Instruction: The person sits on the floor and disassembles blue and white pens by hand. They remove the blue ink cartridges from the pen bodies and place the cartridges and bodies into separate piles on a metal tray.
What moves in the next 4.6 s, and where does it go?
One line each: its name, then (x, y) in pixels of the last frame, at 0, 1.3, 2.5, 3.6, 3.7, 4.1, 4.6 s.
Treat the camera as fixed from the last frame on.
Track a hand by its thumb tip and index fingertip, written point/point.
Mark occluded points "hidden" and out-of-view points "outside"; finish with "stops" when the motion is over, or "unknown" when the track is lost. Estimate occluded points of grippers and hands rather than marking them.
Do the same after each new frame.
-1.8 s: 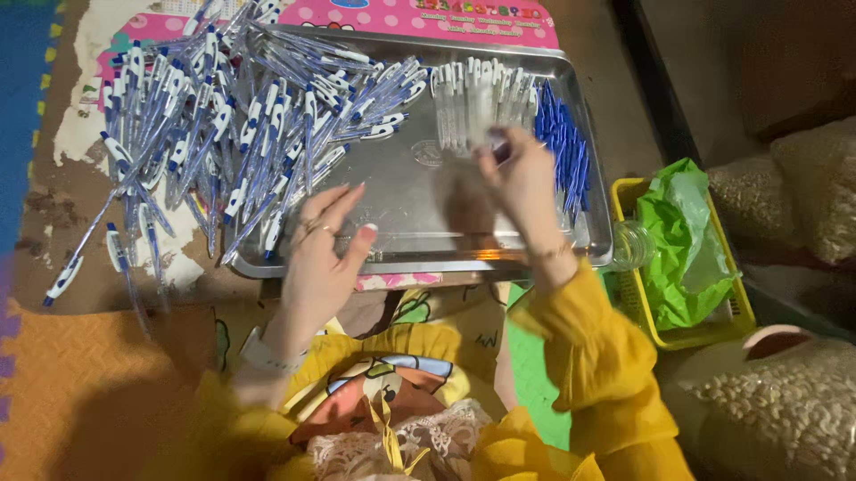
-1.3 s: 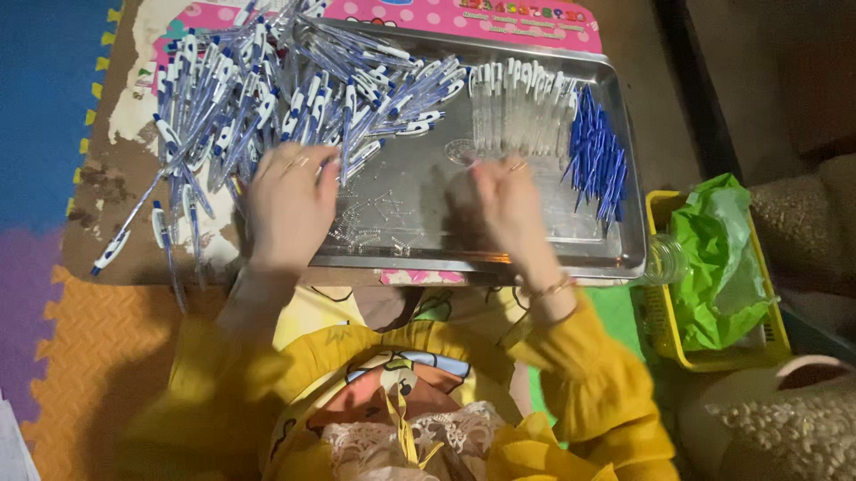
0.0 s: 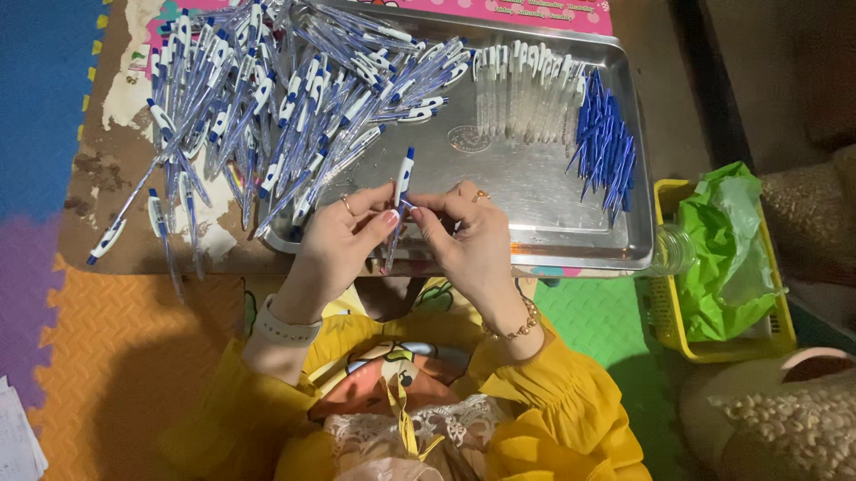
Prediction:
blue and white pen: (399, 207) (400, 212) (379, 189) (419, 154) (431, 132) (542, 94) hidden
blue pen plunger: hidden hidden (456, 180) (451, 220) (466, 194) hidden hidden
left hand: (396, 217)/(397, 190) (380, 225)/(401, 203) (392, 212)/(391, 182) (425, 172)/(448, 141) (420, 168)/(423, 132) (334, 212)/(344, 192) (330, 178)/(330, 154)
right hand: (415, 210)/(413, 198) (443, 165)/(424, 158) (427, 174)/(426, 186) (421, 224)/(424, 204) (433, 194)/(435, 179) (531, 104)/(547, 87) (457, 191)/(443, 170)

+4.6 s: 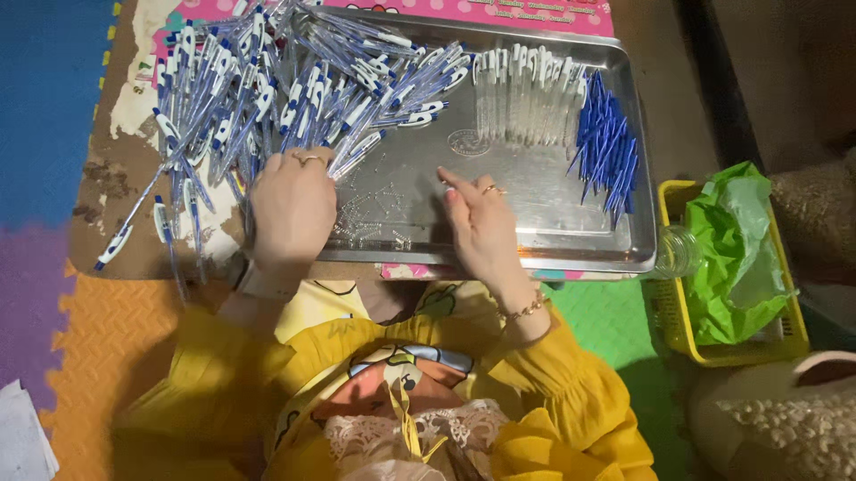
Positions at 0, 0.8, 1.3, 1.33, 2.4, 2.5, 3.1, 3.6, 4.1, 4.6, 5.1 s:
blue and white pen: hidden (404, 229) (389, 234) (389, 234) (392, 226) (392, 227) (371, 233) (379, 192) (308, 206) (363, 203) (350, 200)
blue ink cartridge: hidden hidden hidden hidden hidden hidden hidden hidden (391, 200) (391, 205) (495, 173)
blue pen plunger: hidden hidden hidden hidden hidden hidden (488, 169) (429, 201) (453, 190) (442, 189) (519, 163)
thin blue rod tool: hidden (465, 220) hidden hidden hidden hidden (533, 169) (466, 197) (471, 195) (464, 204) hidden
left hand: (328, 184)/(328, 160) (396, 242)/(399, 227) (380, 234)/(399, 220) (380, 234)/(400, 220) (380, 247)/(390, 217) (383, 242)/(392, 217) (353, 249)/(371, 233) (389, 194)/(383, 197) (296, 215)/(303, 203) (357, 215)/(352, 217) (337, 212)/(336, 215)
right hand: (453, 194)/(439, 174) (422, 220)/(410, 212) (413, 237)/(412, 224) (412, 238)/(412, 225) (404, 234)/(404, 227) (406, 236)/(404, 226) (531, 150)/(501, 146) (423, 197)/(407, 191) (436, 194)/(438, 204) (424, 191)/(425, 180) (499, 158)/(490, 170)

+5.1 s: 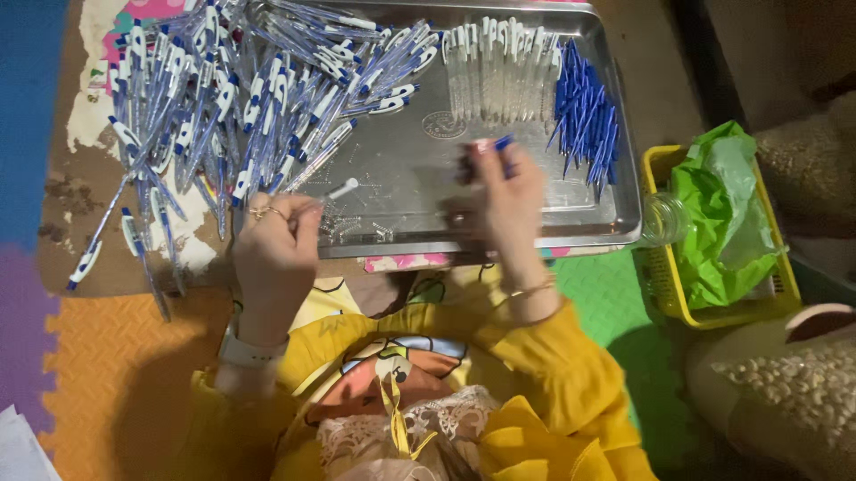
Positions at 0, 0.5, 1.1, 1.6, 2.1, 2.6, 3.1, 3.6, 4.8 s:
blue and white pen: (325, 198) (323, 196) (535, 80) hidden hidden hidden hidden hidden hidden
blue and white pen: (264, 198) (264, 198) (264, 198) (300, 204) (338, 210) (361, 234) (362, 230) (367, 223) (360, 232)
left hand: (314, 211)/(313, 214) (319, 216)/(318, 204) (378, 244)/(384, 220) (279, 207)/(272, 205) (334, 238)/(348, 227) (348, 246)/(366, 236) (351, 251)/(360, 229) (361, 249)/(360, 224) (347, 256)/(354, 231)
right hand: (476, 142)/(468, 155) (604, 107)/(627, 94) (514, 97)/(528, 111) (468, 145)/(457, 147) (380, 231)/(380, 222) (379, 232)/(381, 222) (382, 228)/(380, 224) (382, 226)/(379, 223) (389, 238)/(385, 227)

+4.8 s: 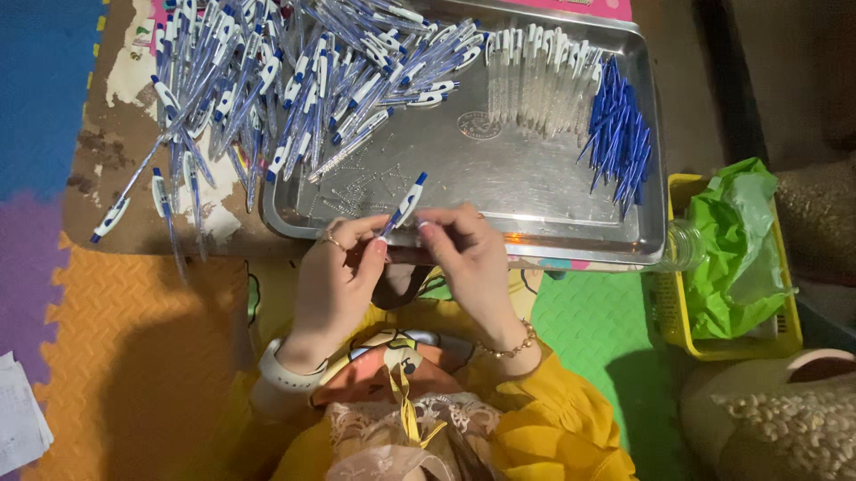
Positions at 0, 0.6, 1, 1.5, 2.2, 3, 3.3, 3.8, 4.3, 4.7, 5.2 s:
blue and white pen: (396, 218) (389, 227) (385, 194) (385, 183) (361, 159) (336, 166) (343, 171) (341, 182) (354, 177) (409, 107) (402, 117)
blue ink cartridge: hidden hidden hidden (421, 188) (402, 183) (444, 204) (439, 210) (407, 216) (414, 212) (543, 197) (627, 124)
blue pen plunger: hidden (477, 164) (436, 218) (433, 214) (435, 200) (447, 207) (446, 208) (412, 224) (419, 225) hidden hidden
thin blue rod tool: hidden hidden (477, 190) (477, 183) (486, 179) (498, 181) (486, 184) (440, 182) (448, 183) (596, 182) (540, 181)
left hand: (378, 240)/(387, 217) (361, 244)/(382, 242) (364, 198)/(370, 186) (373, 177)/(367, 180) (358, 192)/(358, 195) (333, 139)/(295, 166) (318, 167)/(315, 171) (318, 187)/(326, 169) (334, 178)/(328, 155) (388, 101)/(392, 89) (383, 107)/(387, 95)
right hand: (423, 227)/(420, 216) (525, 139)/(491, 138) (438, 187)/(425, 179) (443, 180)/(441, 192) (445, 173)/(445, 181) (457, 173)/(452, 183) (445, 180)/(452, 198) (400, 187)/(391, 181) (407, 187)/(397, 184) (553, 170)/(553, 156) (618, 115)/(636, 105)

